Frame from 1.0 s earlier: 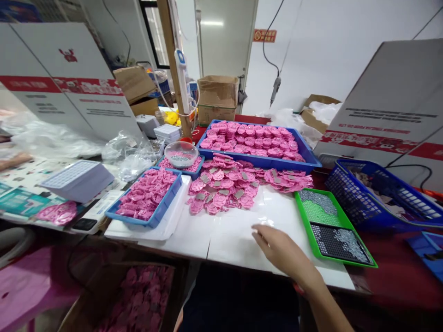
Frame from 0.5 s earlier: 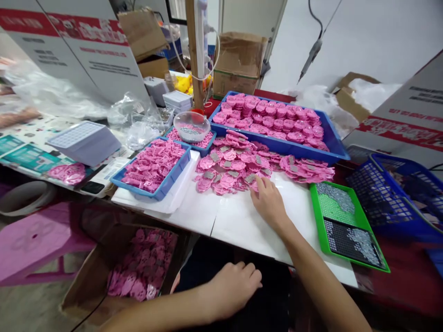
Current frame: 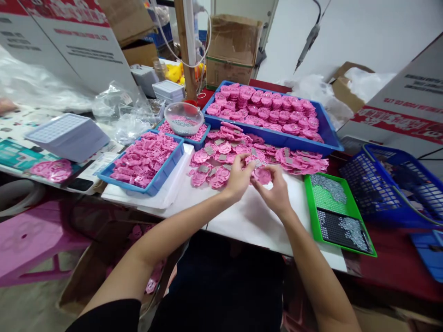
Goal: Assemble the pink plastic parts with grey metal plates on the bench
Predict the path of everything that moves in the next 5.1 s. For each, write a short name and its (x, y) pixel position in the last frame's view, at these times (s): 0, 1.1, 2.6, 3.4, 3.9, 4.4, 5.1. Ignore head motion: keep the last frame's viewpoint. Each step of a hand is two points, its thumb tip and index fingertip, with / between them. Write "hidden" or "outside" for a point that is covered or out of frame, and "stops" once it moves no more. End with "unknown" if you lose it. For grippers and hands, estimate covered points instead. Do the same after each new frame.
pink plastic shell with grey plate: (261, 173) (260, 197) (261, 204) (266, 195) (265, 192) stops
left hand: (221, 160)/(217, 154) (241, 184)/(235, 180) (239, 188)/(238, 188) (236, 184)/(238, 185) (235, 182)/(237, 187) unknown
right hand: (219, 180)/(229, 167) (250, 175)/(246, 177) (241, 178)/(236, 184) (238, 178)/(236, 181) (236, 177)/(237, 182) (177, 176)/(175, 180) (161, 174)/(157, 174)

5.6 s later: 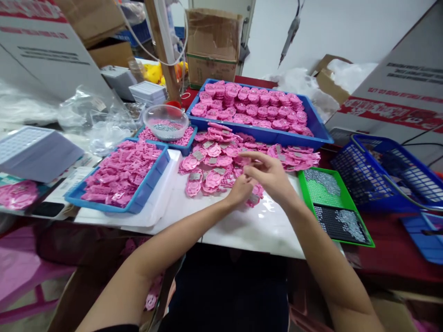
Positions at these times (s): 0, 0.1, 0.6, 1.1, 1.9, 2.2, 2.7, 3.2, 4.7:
pink plastic shell with grey plate: (255, 195) (256, 194) (254, 197) (259, 201) (264, 200) (265, 203) (260, 202) (257, 201) (257, 199)
left hand: (226, 178)/(229, 174) (227, 178)/(230, 173) (228, 178)/(226, 173) (231, 183)/(234, 177) (230, 191)/(240, 178) (231, 192)/(241, 175) (231, 189)/(236, 174) (227, 189)/(238, 176) (232, 186)/(224, 171)
right hand: (211, 168)/(206, 156) (230, 170)/(231, 161) (240, 178)/(245, 176) (244, 180)/(237, 177) (238, 185)/(234, 187) (238, 186)/(233, 189) (233, 184)/(233, 188) (229, 185)/(230, 189) (244, 177)/(238, 172)

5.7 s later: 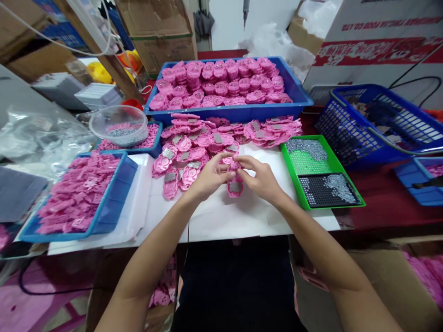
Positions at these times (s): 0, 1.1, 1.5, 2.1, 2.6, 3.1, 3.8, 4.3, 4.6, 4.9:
pink plastic shell with grey plate: (234, 179) (238, 166) (238, 169) (240, 168) (240, 165) (241, 163) (245, 178) (289, 140) (303, 130) (288, 133)
left hand: (207, 173)/(202, 157) (206, 166)/(201, 166) (204, 167)/(203, 164) (204, 165)/(207, 162) (205, 165)/(207, 162) (203, 164)/(207, 161) (207, 163)/(205, 162) (204, 170)/(205, 164) (193, 171)/(201, 170) (193, 170)/(197, 171)
right hand: (205, 170)/(199, 159) (210, 165)/(206, 160) (210, 168)/(208, 167) (210, 167)/(209, 163) (212, 165)/(208, 161) (214, 168)/(206, 159) (215, 160)/(211, 166) (247, 134)/(252, 123) (265, 119)/(269, 110) (251, 123)/(248, 118)

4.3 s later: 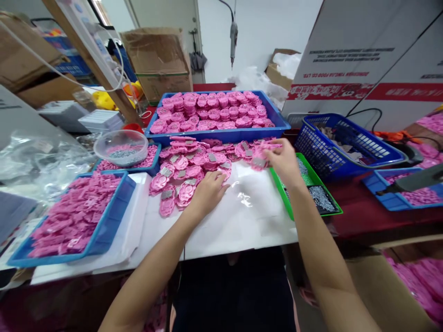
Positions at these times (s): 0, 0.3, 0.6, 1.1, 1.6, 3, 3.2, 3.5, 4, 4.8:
pink plastic shell with grey plate: (262, 157) (273, 148) (262, 151) hidden hidden hidden hidden hidden hidden hidden
pink plastic shell with grey plate: hidden hidden (250, 151) (241, 152) (229, 153) (227, 173) (227, 175) (227, 178) (227, 187) (222, 183)
left hand: (195, 184)/(195, 179) (185, 185)/(192, 185) (185, 185)/(189, 186) (189, 184)/(190, 184) (187, 169)/(181, 158) (198, 178)/(193, 175) unknown
right hand: (230, 152)/(233, 143) (243, 139)/(247, 132) (233, 143)/(230, 139) (209, 149)/(204, 147) (202, 152)/(205, 150) unknown

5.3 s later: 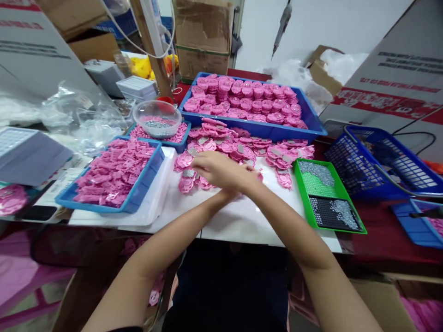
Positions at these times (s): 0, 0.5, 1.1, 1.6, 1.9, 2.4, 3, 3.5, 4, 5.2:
pink plastic shell with grey plate: (257, 175) (246, 168) (242, 168) (246, 187) (258, 183) (262, 186) (265, 187) (272, 189) (278, 191) (282, 183)
small pink plastic piece: hidden (177, 162) (177, 160) (214, 146) (281, 154) (270, 167) hidden hidden hidden hidden
left hand: (225, 168)/(220, 173) (229, 170)/(221, 172) (227, 166)/(220, 171) (220, 168)/(221, 171) (227, 169)/(223, 174) (224, 166)/(220, 171) (221, 168)/(221, 167) (228, 170)/(223, 171) (226, 169)/(223, 167) (228, 176)/(225, 165)
right hand: (166, 168)/(166, 174) (155, 160)/(157, 159) (158, 167)/(155, 170) (181, 146)/(178, 142) (249, 152)/(249, 149) (241, 163)/(242, 156) (227, 173)/(223, 166) (229, 177)/(223, 165) (232, 174)/(227, 166) (232, 175)/(230, 165)

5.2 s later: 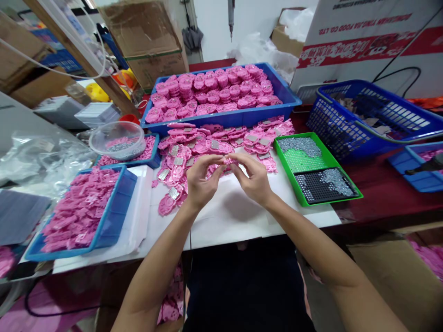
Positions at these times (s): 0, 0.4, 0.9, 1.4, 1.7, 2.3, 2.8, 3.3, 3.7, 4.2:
pink plastic shell with grey plate: (226, 163) (230, 163) (230, 166) (229, 164) (229, 170) (271, 124) (272, 119) stops
pink plastic shell with grey plate: hidden hidden hidden hidden hidden (224, 144) (224, 143) (221, 151) (237, 176) (252, 201)
left hand: (194, 167)/(187, 157) (193, 168)/(189, 158) (196, 169)/(188, 163) (193, 165)/(195, 160) (196, 168)/(196, 164) (176, 158)/(177, 152) (180, 158)/(182, 150) (185, 156)/(179, 144) (211, 179)/(207, 176) (221, 199)/(227, 205)
right hand: (198, 165)/(194, 155) (198, 165)/(194, 160) (201, 164)/(197, 162) (203, 163)/(194, 156) (204, 164)/(197, 163) (246, 117)/(243, 115) (188, 148)/(188, 132) (178, 149)/(180, 133) (172, 150)/(170, 151) (173, 181)/(173, 185)

